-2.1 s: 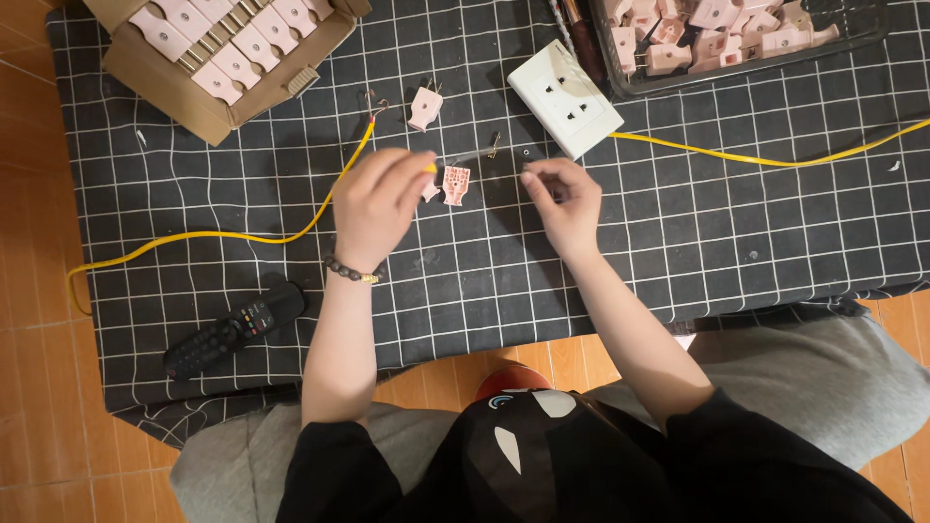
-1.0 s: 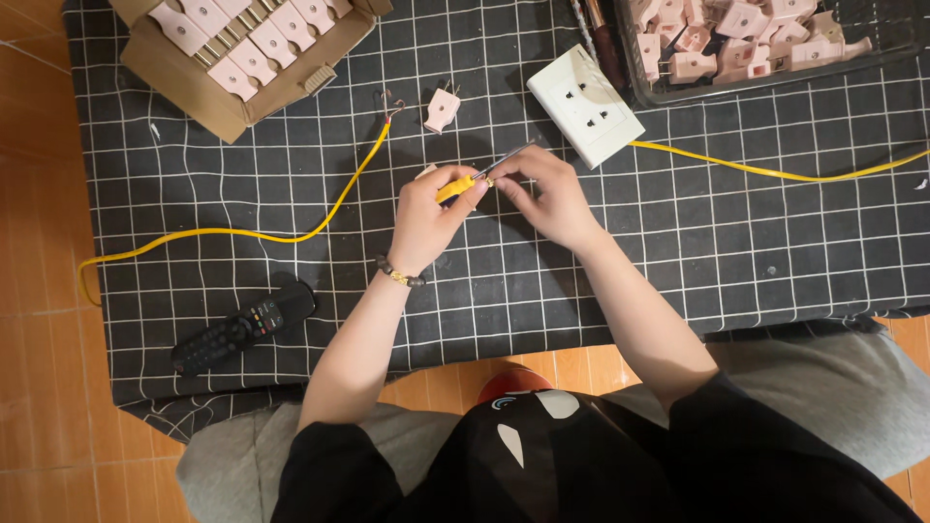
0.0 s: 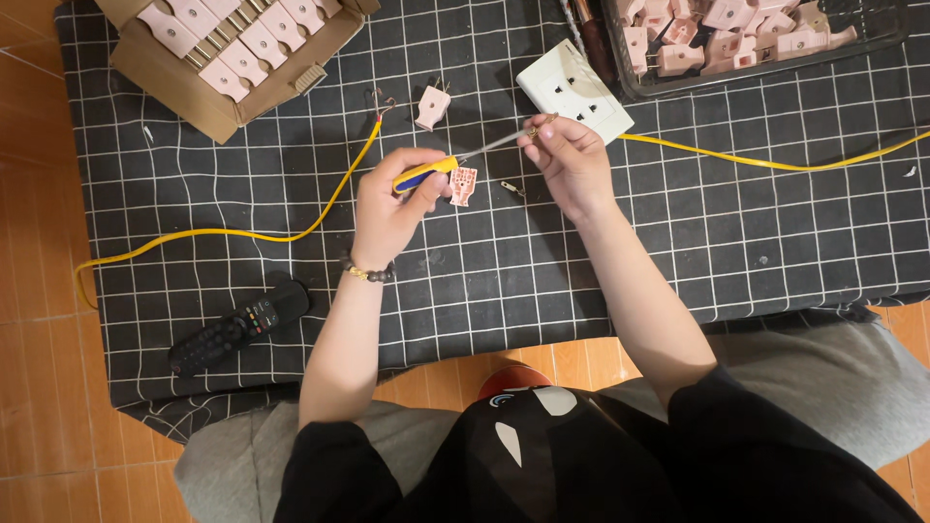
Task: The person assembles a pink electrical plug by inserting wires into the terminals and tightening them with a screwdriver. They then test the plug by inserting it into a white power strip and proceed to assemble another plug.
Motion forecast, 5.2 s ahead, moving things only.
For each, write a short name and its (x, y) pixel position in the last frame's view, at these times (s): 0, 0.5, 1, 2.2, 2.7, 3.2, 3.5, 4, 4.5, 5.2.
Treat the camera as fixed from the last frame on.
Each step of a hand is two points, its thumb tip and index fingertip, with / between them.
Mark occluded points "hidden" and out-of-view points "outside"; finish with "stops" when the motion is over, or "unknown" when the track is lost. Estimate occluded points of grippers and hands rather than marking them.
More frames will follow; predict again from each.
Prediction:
yellow and blue screwdriver: (453, 161) (446, 175) (443, 174) (441, 169) (441, 167) (382, 129) (385, 136) (390, 150) stops
pink plug base half with terminal slots: (462, 186) (462, 186) (462, 186) (462, 186) (462, 186) (462, 186) (462, 186) (465, 183) (490, 172) (479, 185)
brass plug prong: (536, 129) (529, 144) (528, 143) (515, 143) (514, 143) (523, 132) (497, 150) (480, 155) (460, 161) (472, 176)
left hand: (444, 176)/(442, 157) (436, 175)/(436, 167) (434, 177)/(433, 169) (426, 171)/(426, 133) (421, 167)/(422, 126) (378, 140)/(366, 126) (407, 154)/(415, 131) (453, 168)/(457, 161) (444, 163)/(450, 158) (456, 173)/(468, 172)
right hand: (542, 125)/(533, 118) (533, 137)/(525, 133) (529, 141)/(523, 138) (511, 148)/(508, 145) (510, 147)/(507, 143) (524, 129)/(521, 122) (498, 159)/(502, 126) (461, 196)/(483, 151) (487, 162)/(485, 148) (471, 197)/(467, 163)

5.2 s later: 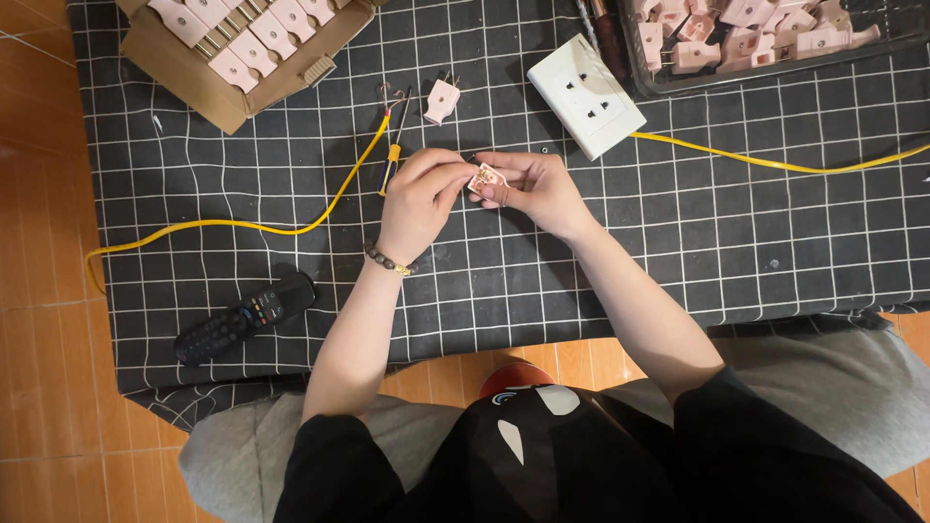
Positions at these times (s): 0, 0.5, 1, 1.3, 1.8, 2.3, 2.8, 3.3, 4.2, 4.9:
pink plug base half with terminal slots: (487, 182) (489, 192) (558, 132) (540, 143) (516, 162) (508, 170) (519, 154) (500, 160) (503, 163) (493, 180)
pink plug cover half: (439, 178) (439, 178) (439, 178) (439, 178) (438, 179) (437, 180) (437, 180) (464, 159) (501, 161) (492, 177)
brass plug prong: (480, 173) (519, 139) (557, 107) (536, 120) (506, 144) (495, 157) (511, 138) hidden hidden hidden
brass plug prong: hidden hidden hidden (514, 195) (493, 173) (490, 166) (501, 147) hidden hidden hidden
left hand: (464, 169)/(475, 168) (466, 173)/(480, 175) (516, 203)/(530, 190) (509, 193)/(506, 188) (476, 171)/(489, 167) (478, 171)/(491, 173) (445, 189)/(448, 163) (475, 184)/(463, 141) (508, 189)/(508, 156) (501, 180)/(505, 148)
right hand: (478, 193)/(475, 160) (481, 190)/(473, 170) (562, 113)/(556, 106) (544, 123)/(534, 119) (518, 144)/(504, 139) (495, 186)/(489, 156) (510, 159)/(508, 141) (515, 155)/(494, 137) (493, 171)/(487, 139) (488, 190)/(479, 167)

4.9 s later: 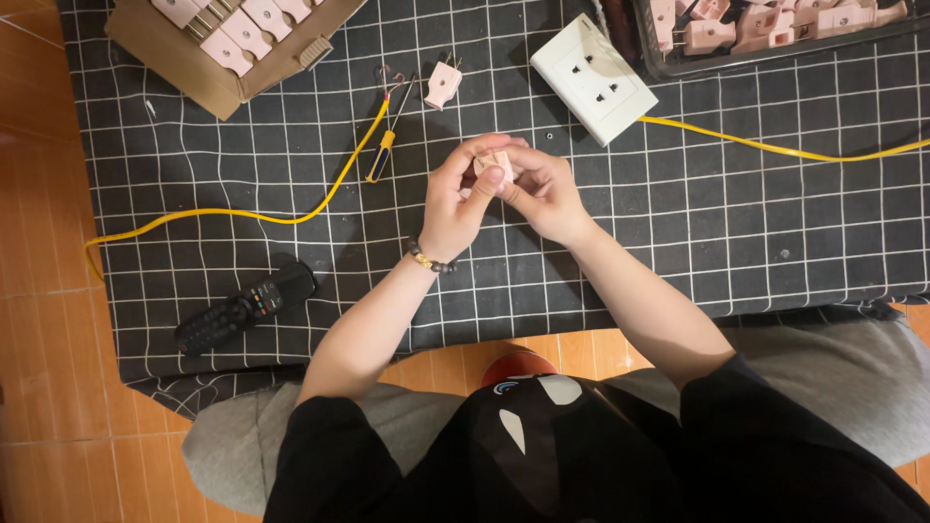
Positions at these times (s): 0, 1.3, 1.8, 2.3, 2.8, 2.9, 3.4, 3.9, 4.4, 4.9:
pink plug base half with terminal slots: (494, 167) (585, 81) (512, 139) (512, 135) (514, 134) (531, 121) (515, 132) (508, 137) (504, 140) (512, 128)
pink plug cover half: (493, 164) (584, 79) (511, 138) (511, 134) (513, 132) (530, 119) (515, 130) (508, 135) (501, 138) (511, 127)
small dark screw: hidden hidden hidden hidden hidden hidden hidden (487, 134) (501, 146) (512, 131)
left hand: (502, 166)/(507, 133) (541, 125)/(539, 133) (488, 130)/(496, 124) (493, 138)/(508, 131) (485, 138)/(483, 137) (471, 136)/(470, 134) (475, 136)/(471, 137) (483, 142)/(481, 132) (499, 152)/(490, 145) (400, 155)/(383, 131)
right hand: (489, 177)/(480, 153) (573, 90)/(571, 81) (504, 150)/(508, 133) (503, 151)/(509, 130) (504, 141)/(507, 128) (517, 127)/(517, 120) (499, 143)/(505, 132) (492, 156)/(497, 138) (486, 161)/(494, 136) (494, 144)/(502, 127)

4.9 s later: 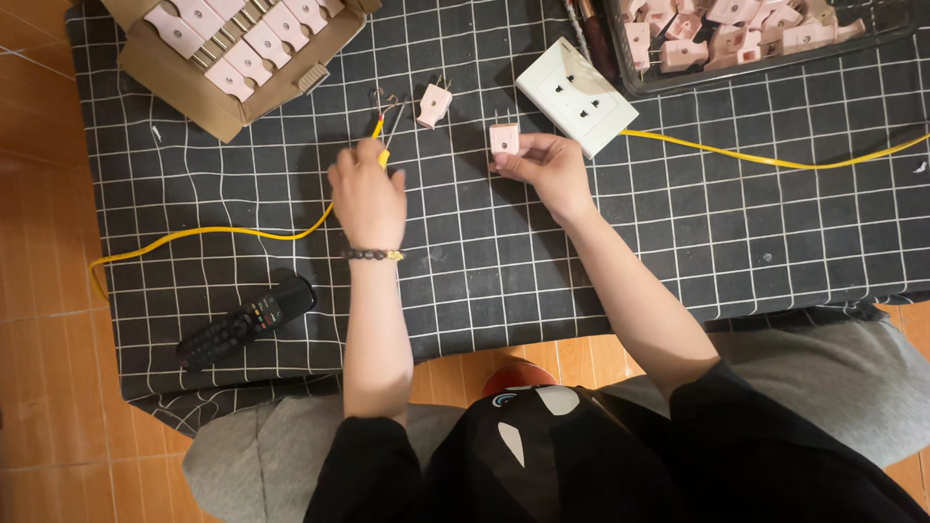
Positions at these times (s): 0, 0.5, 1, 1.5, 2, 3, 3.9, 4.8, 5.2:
yellow and blue screwdriver: (385, 153) (435, 154) (448, 172) (447, 163) (450, 161) (459, 170) (452, 164) stops
left hand: (399, 170)/(382, 147) (433, 157)/(423, 146) (452, 177)/(439, 170) (448, 170)/(446, 151) (442, 164)/(444, 124) (464, 176)/(451, 167) (440, 160)/(440, 142) (443, 163)/(449, 126) (439, 157)/(443, 120)
right hand: (488, 157)/(495, 141) (494, 150)/(502, 139) (494, 151)/(504, 144) (496, 154)/(509, 144) (497, 154)/(511, 143) (494, 149)/(500, 140) (508, 148)/(521, 141) stops

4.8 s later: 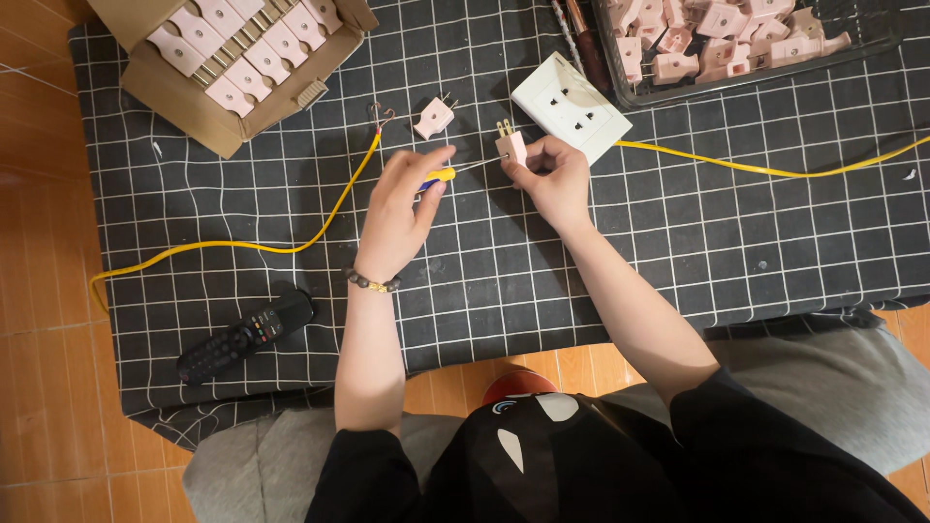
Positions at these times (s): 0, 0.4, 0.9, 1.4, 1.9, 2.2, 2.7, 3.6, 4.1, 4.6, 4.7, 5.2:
yellow and blue screwdriver: (452, 173) (448, 174) (449, 174) (471, 163) (561, 193) hidden hidden (417, 112) (424, 146) (440, 181) stops
pink plug base half with terminal slots: (513, 150) (510, 151) (513, 148) (579, 114) (440, 37) (425, 12) hidden hidden hidden hidden hidden hidden
pink plug cover half: (510, 150) (507, 150) (509, 148) (576, 114) (437, 36) (422, 12) hidden hidden hidden hidden hidden hidden
pink two-pin plug: (434, 118) (434, 118) (434, 118) (434, 118) (434, 118) (434, 118) (455, 129) (491, 149) (492, 148) (475, 138) stops
left hand: (439, 179)/(445, 142) (435, 173)/(438, 136) (442, 174)/(445, 148) (460, 166)/(466, 153) (556, 189)/(556, 191) (574, 199)/(560, 212) (578, 211)/(564, 219) (419, 118)/(408, 107) (421, 157)/(415, 137) (435, 191)/(437, 180) (427, 190)/(432, 183) (420, 191)/(432, 183)
right hand: (504, 164)/(515, 156) (504, 163)/(515, 154) (502, 161)/(514, 154) (564, 127)/(575, 118) (433, 47)/(429, 19) (431, 13)/outside (447, 8)/outside (518, 141)/(491, 154) (496, 160)/(485, 133) (503, 151)/(479, 129) (508, 149)/(483, 127) (508, 150)/(491, 127)

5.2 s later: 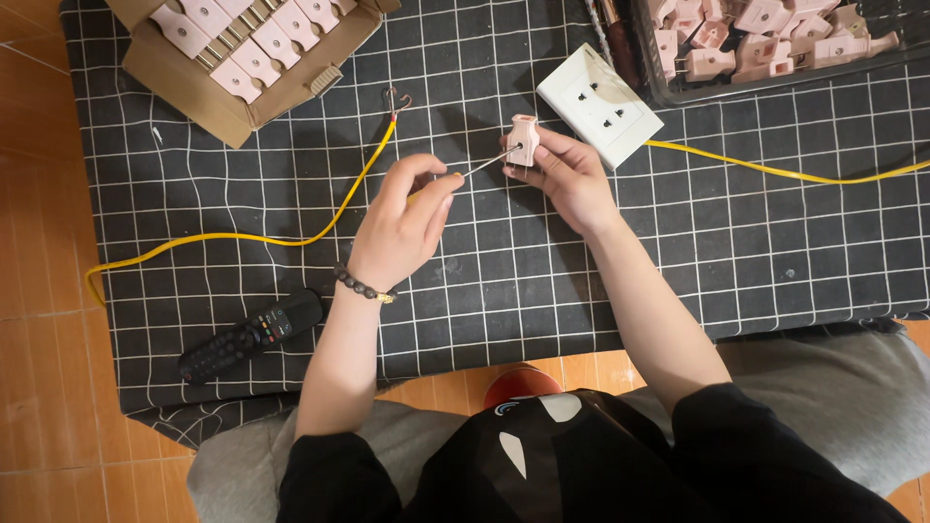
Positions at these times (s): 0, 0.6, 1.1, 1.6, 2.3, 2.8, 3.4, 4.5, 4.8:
left hand: (447, 191)/(459, 183) (453, 189)/(455, 170) (460, 197)/(455, 185) (454, 187)/(452, 183) (449, 187)/(451, 171) (444, 186)/(445, 167) (448, 191)/(456, 186) (438, 177)/(440, 161) (427, 174)/(438, 176)

